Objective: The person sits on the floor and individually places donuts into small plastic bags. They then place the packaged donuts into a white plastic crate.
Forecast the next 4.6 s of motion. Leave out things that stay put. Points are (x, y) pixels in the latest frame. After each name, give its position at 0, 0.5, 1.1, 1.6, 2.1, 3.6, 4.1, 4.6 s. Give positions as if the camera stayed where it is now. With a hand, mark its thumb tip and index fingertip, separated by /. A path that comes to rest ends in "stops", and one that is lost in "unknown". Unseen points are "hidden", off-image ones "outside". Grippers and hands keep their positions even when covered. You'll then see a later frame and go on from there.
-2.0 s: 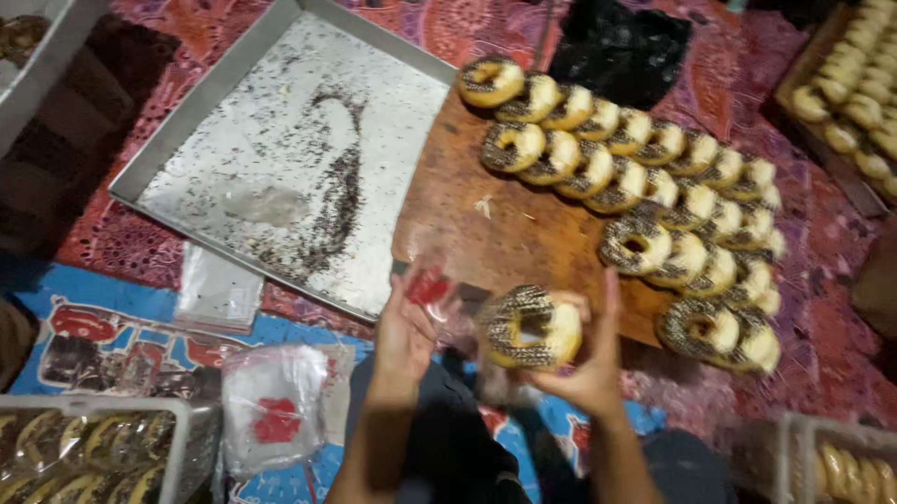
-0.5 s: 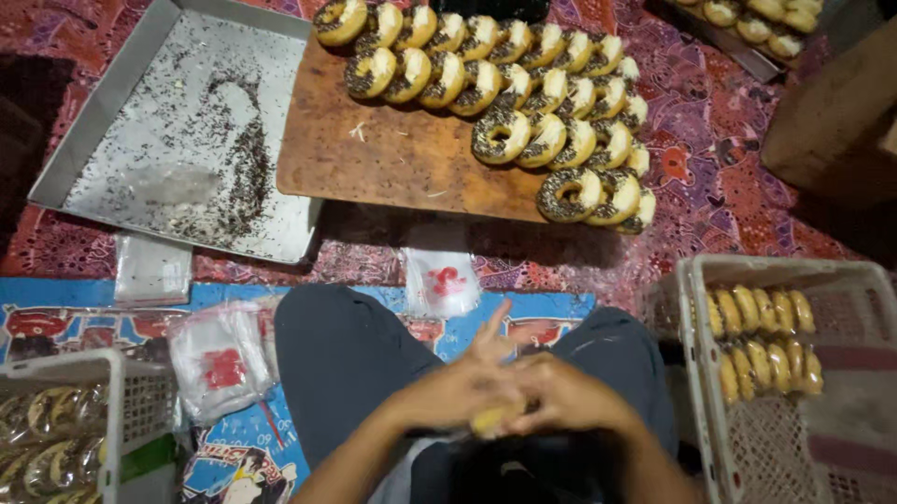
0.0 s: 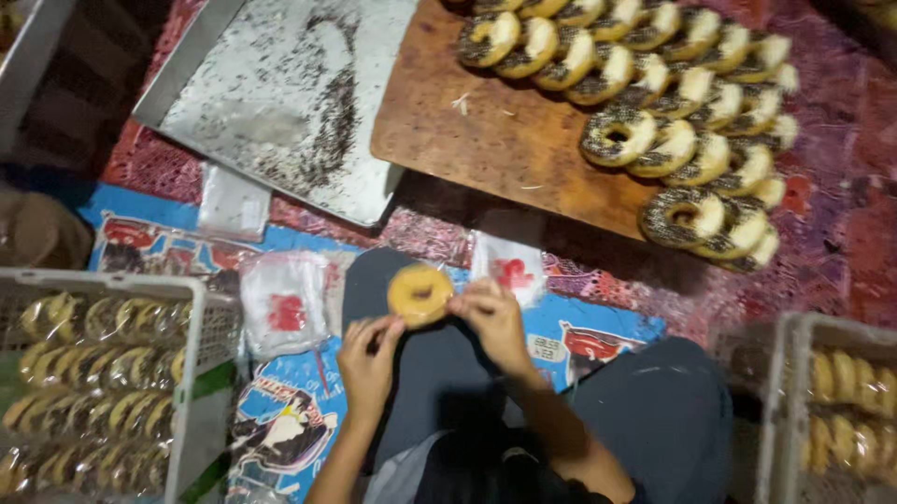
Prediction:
sprinkled donut: (419, 295) (589, 259) (594, 275) stops
sprinkled donut: (488, 39) (488, 39) (488, 39) (488, 39) (510, 141) (563, 437) (423, 277) (504, 275)
clear bag with red logo: (419, 300) (589, 259) (594, 275) stops
clear bag with red logo: (507, 272) (507, 272) (512, 281) (454, 228) (423, 175) (569, 432) (423, 283) (504, 275)
left hand: (399, 324)/(391, 321) (503, 289)/(488, 246) (497, 283)/(489, 232) (412, 211)/(443, 214) (392, 182)/(427, 172) (580, 417)/(608, 396) (401, 321)/(399, 323) (460, 325)/(448, 291)
right hand: (463, 297)/(460, 300) (584, 270)/(601, 269) (500, 254)/(500, 243) (487, 237)/(483, 202) (492, 175)/(575, 61) (573, 442)/(568, 417) (472, 301)/(466, 299) (546, 277)/(543, 269)

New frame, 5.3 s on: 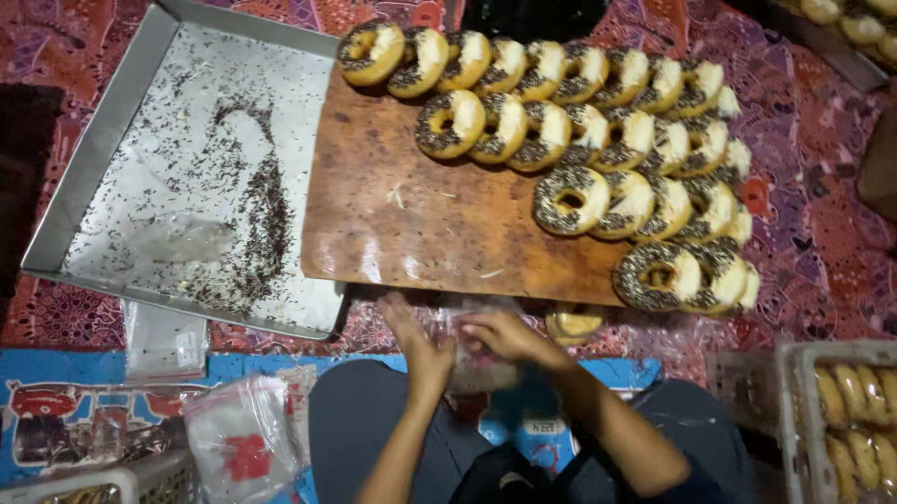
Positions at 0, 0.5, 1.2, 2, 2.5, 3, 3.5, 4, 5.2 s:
sprinkled donut: (569, 333) (569, 333) (569, 333) (569, 333) (569, 333) (657, 398) (764, 477) outside hidden
sprinkled donut: (576, 321) (576, 321) (576, 321) (576, 321) (576, 321) (655, 383) (752, 459) outside hidden
sprinkled donut: (450, 123) (404, 156) (455, 416) outside (436, 493) (564, 335) (617, 329) outside hidden
clear bag with red logo: (569, 333) (569, 333) (569, 333) (569, 333) (569, 333) (657, 398) (764, 477) outside hidden
clear bag with red logo: (576, 321) (576, 321) (576, 321) (576, 321) (576, 321) (655, 383) (752, 459) outside hidden
clear bag with red logo: (478, 350) (358, 296) (454, 364) outside (421, 457) (552, 332) (589, 327) outside hidden
clear bag with red logo: hidden (490, 348) (490, 348) (490, 348) (490, 348) (490, 348) (490, 348) (490, 348) (434, 384)
left hand: (460, 334)/(420, 302) (332, 310)/(365, 294) (452, 352)/(455, 335) outside (375, 473)/(375, 467) (504, 346)/(504, 337) (562, 346)/(557, 333) (577, 454)/(582, 413) (382, 355)/(396, 344)
right hand: (470, 338)/(465, 326) (446, 193)/(478, 81) (504, 426)/(572, 378) outside/(598, 488) (456, 441)/(443, 431) (555, 344)/(563, 323) (599, 338)/(596, 326) outside (455, 395)/(453, 341)

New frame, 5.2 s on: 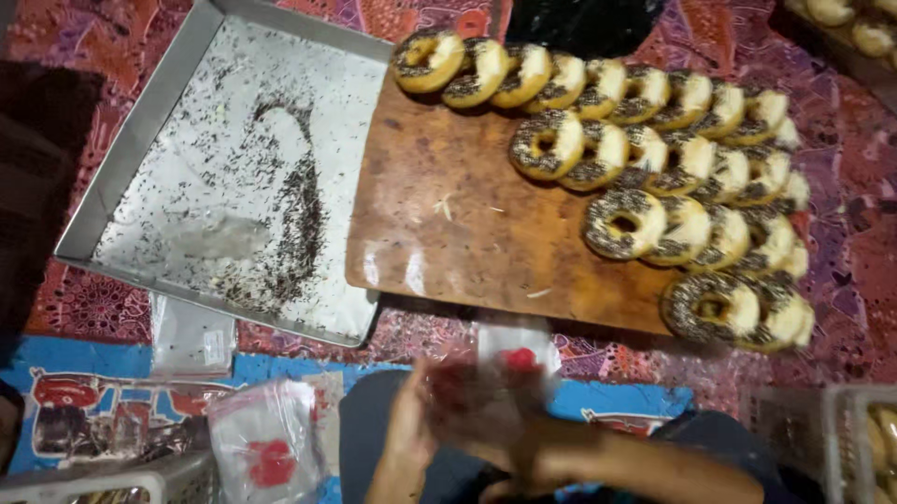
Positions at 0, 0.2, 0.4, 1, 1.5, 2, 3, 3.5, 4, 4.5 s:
sprinkled donut: (428, 60) (428, 60) (419, 74) (525, 396) (573, 433) outside (420, 451) (604, 355) (614, 356) (614, 356)
clear bag with red logo: (469, 396) (348, 343) (366, 295) (517, 394) (582, 432) outside (421, 457) (604, 355) (614, 356) (614, 356)
clear bag with red logo: (517, 356) (517, 356) (517, 356) (517, 356) (517, 356) (517, 356) (517, 356) (517, 356) (503, 372) (412, 294)
left hand: (412, 361)/(424, 350) (312, 336)/(339, 315) (315, 298)/(344, 276) (480, 368)/(461, 336) (548, 417)/(571, 396) outside (392, 478)/(386, 474) (507, 390)/(485, 341) (498, 358)/(467, 316) (388, 315)/(415, 303)
right hand: (491, 410)/(490, 353) (423, 179)/(463, 77) (418, 121)/(445, 11) (536, 453)/(625, 337) (643, 503)/(692, 464) outside (462, 423)/(463, 422) (590, 348)/(611, 337) (505, 369)/(510, 363) (536, 194)/(589, 86)

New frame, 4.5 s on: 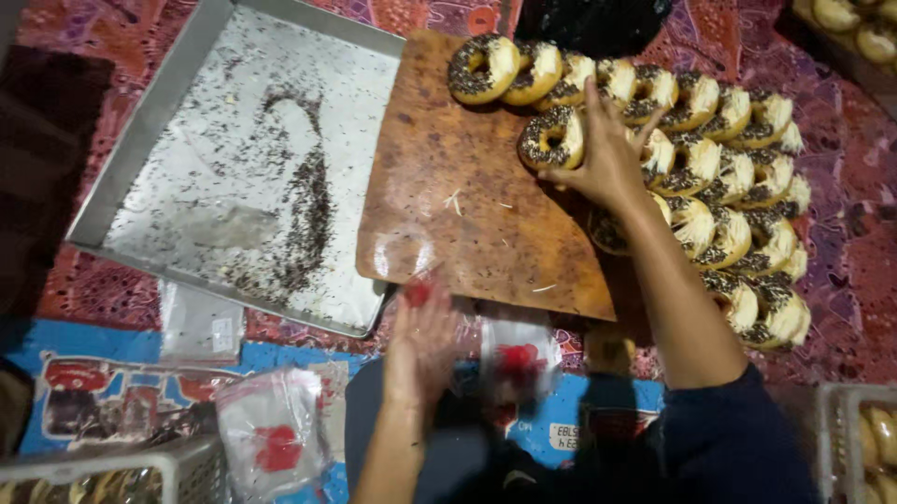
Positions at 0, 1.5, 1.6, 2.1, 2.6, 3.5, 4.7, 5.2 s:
sprinkled donut: (552, 141) outside outside (497, 411) (598, 342) (623, 343) stops
sprinkled donut: (618, 163) (618, 163) (618, 163) (618, 163) (618, 163) (618, 163) outside outside
clear bag with red logo: (416, 284) outside outside (498, 413) (599, 342) (623, 343) stops
clear bag with red logo: (519, 358) (519, 358) (519, 358) (519, 358) (519, 358) (420, 314) (645, 488) outside
left hand: (392, 304)/(419, 294) outside outside (462, 442)/(457, 434) (510, 406)/(498, 374) (401, 303)/(424, 290) (615, 462)/(615, 432) outside
right hand: (543, 188)/(600, 81) outside/(748, 479) outside/(659, 490) (534, 418)/(528, 413) (591, 348)/(600, 344) (570, 235)/(626, 152) (688, 466)/(678, 445) outside

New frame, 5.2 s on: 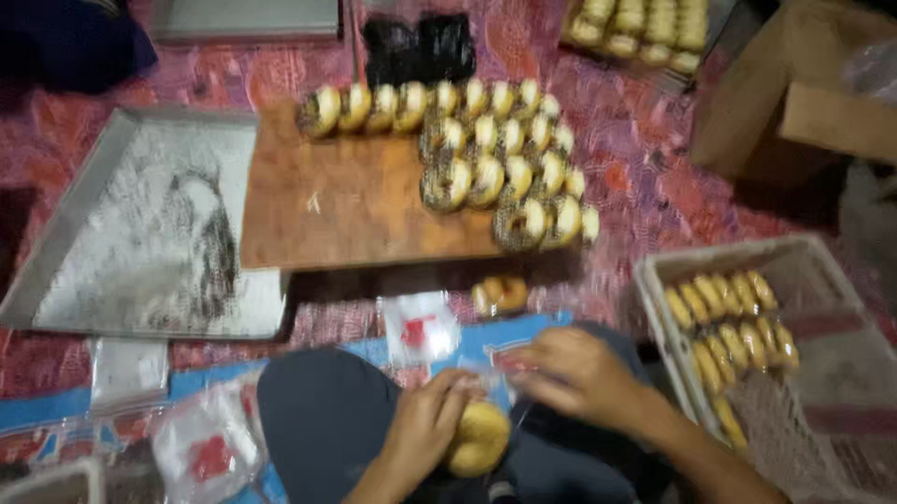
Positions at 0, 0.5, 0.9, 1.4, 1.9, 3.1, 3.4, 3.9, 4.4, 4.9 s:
sprinkled donut: (475, 437) (484, 432) (373, 389) (411, 335) (511, 293) hidden hidden hidden hidden hidden
sprinkled donut: (446, 183) (446, 183) (446, 183) (446, 183) (446, 183) (446, 183) (446, 183) (446, 183) (437, 188) (425, 312)
clear bag with red logo: (478, 419) (485, 434) (372, 391) (410, 342) (505, 301) hidden hidden hidden hidden hidden
clear bag with red logo: (419, 329) (419, 329) (419, 329) (419, 329) (419, 329) (426, 347) (413, 328) (354, 339) (366, 276) (408, 300)
left hand: (463, 389)/(474, 376) (457, 401)/(473, 360) (323, 397)/(324, 390) (384, 376)/(380, 369) (469, 334)/(463, 319) (415, 343)/(388, 299) (409, 307)/(375, 290) (316, 329)/(337, 324) (335, 276)/(360, 262) (402, 296)/(392, 286)
right hand: (523, 375)/(516, 352) (516, 434)/(498, 410) (394, 360)/(382, 365) (431, 342)/(430, 337) (505, 321)/(497, 301) (395, 311)/(384, 283) (420, 311)/(404, 292) (454, 220)/(439, 209) (446, 216)/(449, 133) (431, 337)/(473, 248)

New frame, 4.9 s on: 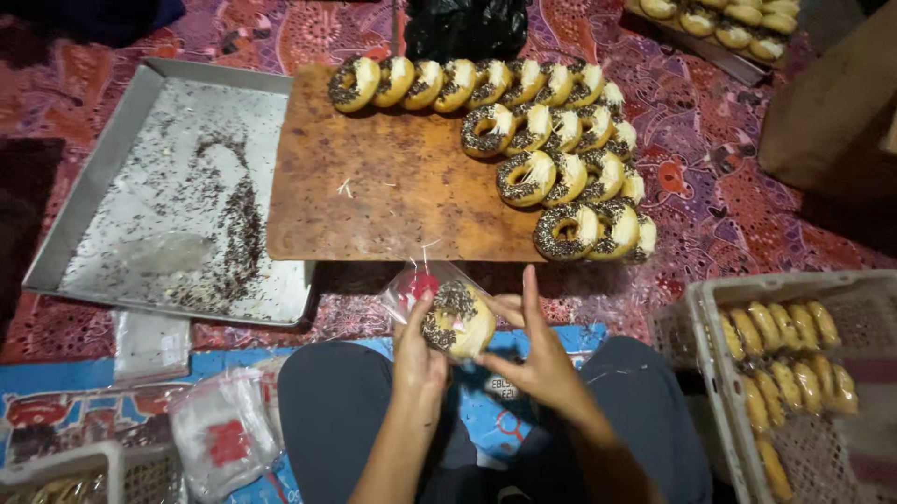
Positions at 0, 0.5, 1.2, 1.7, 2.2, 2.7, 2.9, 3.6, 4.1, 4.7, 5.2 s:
sprinkled donut: (457, 321) (515, 376) (498, 491) (362, 374) (442, 361) (522, 304) stops
sprinkled donut: (568, 232) (568, 232) (568, 232) (568, 232) (568, 232) (568, 232) (568, 232) (555, 240) (508, 337) (527, 425) (509, 482)
clear bag with red logo: (439, 305) (511, 373) (521, 431) (365, 374) (442, 361) (522, 304) stops
clear bag with red logo: (444, 324) (444, 324) (444, 324) (444, 324) (444, 324) (444, 324) (442, 327) (465, 278) (512, 323) (547, 463) (516, 499)
left hand: (432, 301)/(422, 288) (506, 381)/(493, 338) (494, 451)/(509, 441) (316, 392)/(320, 389) (422, 393)/(418, 381) (432, 343)/(414, 299) (424, 336)/(405, 295) (437, 275)/(461, 268) (482, 320)/(461, 300) (503, 385)/(521, 382) (529, 478)/(539, 459)
right hand: (464, 351)/(518, 262) (534, 341)/(526, 336) (554, 450)/(514, 381) (398, 350)/(388, 358) (460, 352)/(461, 330) (432, 313)/(421, 287) (429, 313)/(432, 310) (548, 279)/(589, 194) (517, 360)/(586, 281) (558, 411)/(542, 381) outside/(491, 457)

